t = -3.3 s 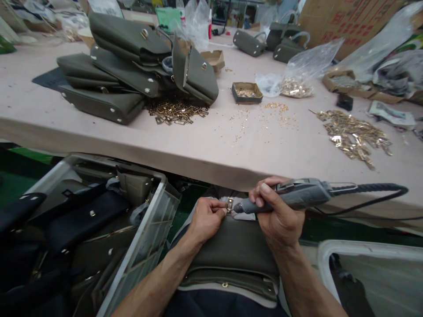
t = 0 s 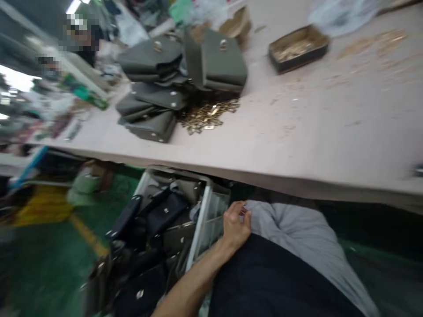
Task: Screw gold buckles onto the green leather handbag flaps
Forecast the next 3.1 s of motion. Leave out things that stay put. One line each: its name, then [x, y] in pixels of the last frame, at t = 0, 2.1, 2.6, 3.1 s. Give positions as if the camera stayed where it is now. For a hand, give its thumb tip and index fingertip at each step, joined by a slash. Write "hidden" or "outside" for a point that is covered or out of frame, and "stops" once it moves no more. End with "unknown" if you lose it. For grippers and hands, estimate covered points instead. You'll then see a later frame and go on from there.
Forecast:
green leather handbag: hidden [219, 284] [283, 257] [289, 262]
left hand: [244, 213]/[244, 206] [160, 248]/[170, 244] [238, 210]/[236, 195] [283, 221]/[278, 205]

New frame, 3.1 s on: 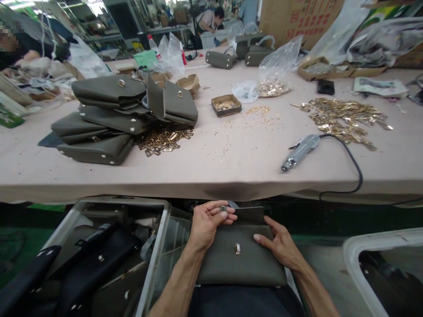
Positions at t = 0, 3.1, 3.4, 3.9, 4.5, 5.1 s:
green leather handbag: [239, 249] hidden [245, 244] [236, 255] [236, 258] [237, 258]
gold buckle: hidden [389, 140] [321, 169] [232, 237] stops
right hand: [255, 235]/[252, 216] [398, 136]/[398, 133] [320, 172]/[327, 161] [232, 231]/[228, 226] [233, 231]/[228, 227] [234, 230]/[231, 232]

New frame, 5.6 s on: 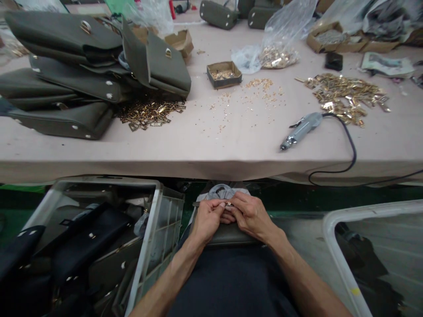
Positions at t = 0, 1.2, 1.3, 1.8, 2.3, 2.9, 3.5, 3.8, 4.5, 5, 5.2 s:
left hand: [229, 204]/[233, 203] [231, 203]/[236, 200] [230, 202]/[235, 199] [230, 202]/[235, 203] [228, 199]/[233, 201] [237, 203]/[240, 206] [234, 202]/[235, 208] [232, 199]/[235, 208] [232, 199]/[236, 214] stops
right hand: [231, 206]/[228, 209] [232, 197]/[227, 197] [232, 197]/[226, 197] [232, 200]/[226, 200] [231, 200]/[226, 198] [231, 192]/[231, 196] [228, 195]/[226, 196] [231, 198]/[226, 196] stops

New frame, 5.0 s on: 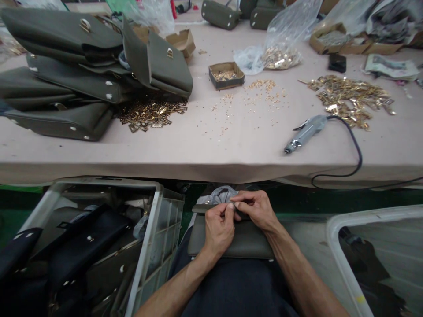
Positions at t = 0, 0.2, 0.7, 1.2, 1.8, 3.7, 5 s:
right hand: [234, 203]/[230, 202] [234, 204]/[230, 202] [231, 206]/[229, 204] [230, 199]/[230, 201] [232, 201]/[230, 203] [229, 204]/[230, 202] [229, 191]/[231, 196]

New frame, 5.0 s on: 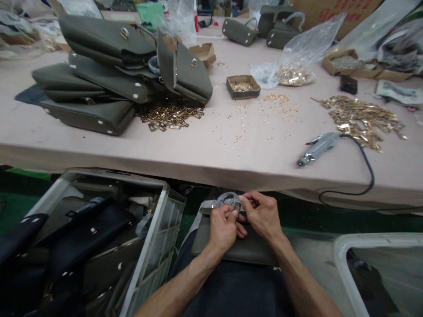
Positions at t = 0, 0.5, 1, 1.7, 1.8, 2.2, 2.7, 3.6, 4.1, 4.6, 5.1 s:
gold buckle: [237, 210] hidden hidden hidden hidden hidden [228, 206] [233, 207] stops
gold buckle backing frame: hidden hidden hidden hidden hidden [183, 118] [200, 145] [236, 201] stops
left hand: [241, 210]/[241, 214] [234, 210]/[236, 212] [233, 208]/[233, 212] [234, 209]/[235, 211] [234, 208]/[235, 211] [234, 208]/[236, 210] [233, 201]/[237, 211] [240, 203]/[240, 207] [237, 206]/[241, 205] [240, 208]/[244, 207] [242, 208]/[243, 204]
right hand: [241, 197]/[241, 202] [180, 137]/[186, 131] [187, 119]/[192, 120] [180, 123]/[180, 119] [181, 124]/[180, 118] [185, 123]/[181, 124] [221, 181]/[218, 179] [237, 199]/[236, 197] [242, 198]/[240, 196] [239, 200]/[237, 199] [239, 201]/[237, 201]

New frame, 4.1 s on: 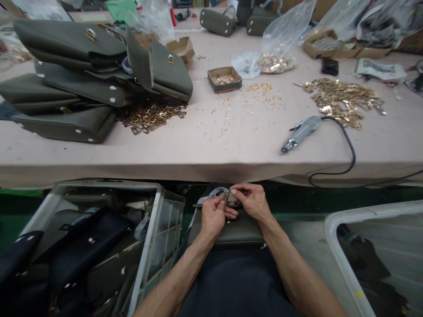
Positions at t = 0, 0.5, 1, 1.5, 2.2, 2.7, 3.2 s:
right hand: [232, 190]/[230, 189] [228, 193]/[228, 192] [229, 194]/[227, 194] [229, 195]/[226, 194] [231, 195]/[225, 194] [227, 195]/[224, 194] [224, 195]/[219, 199]

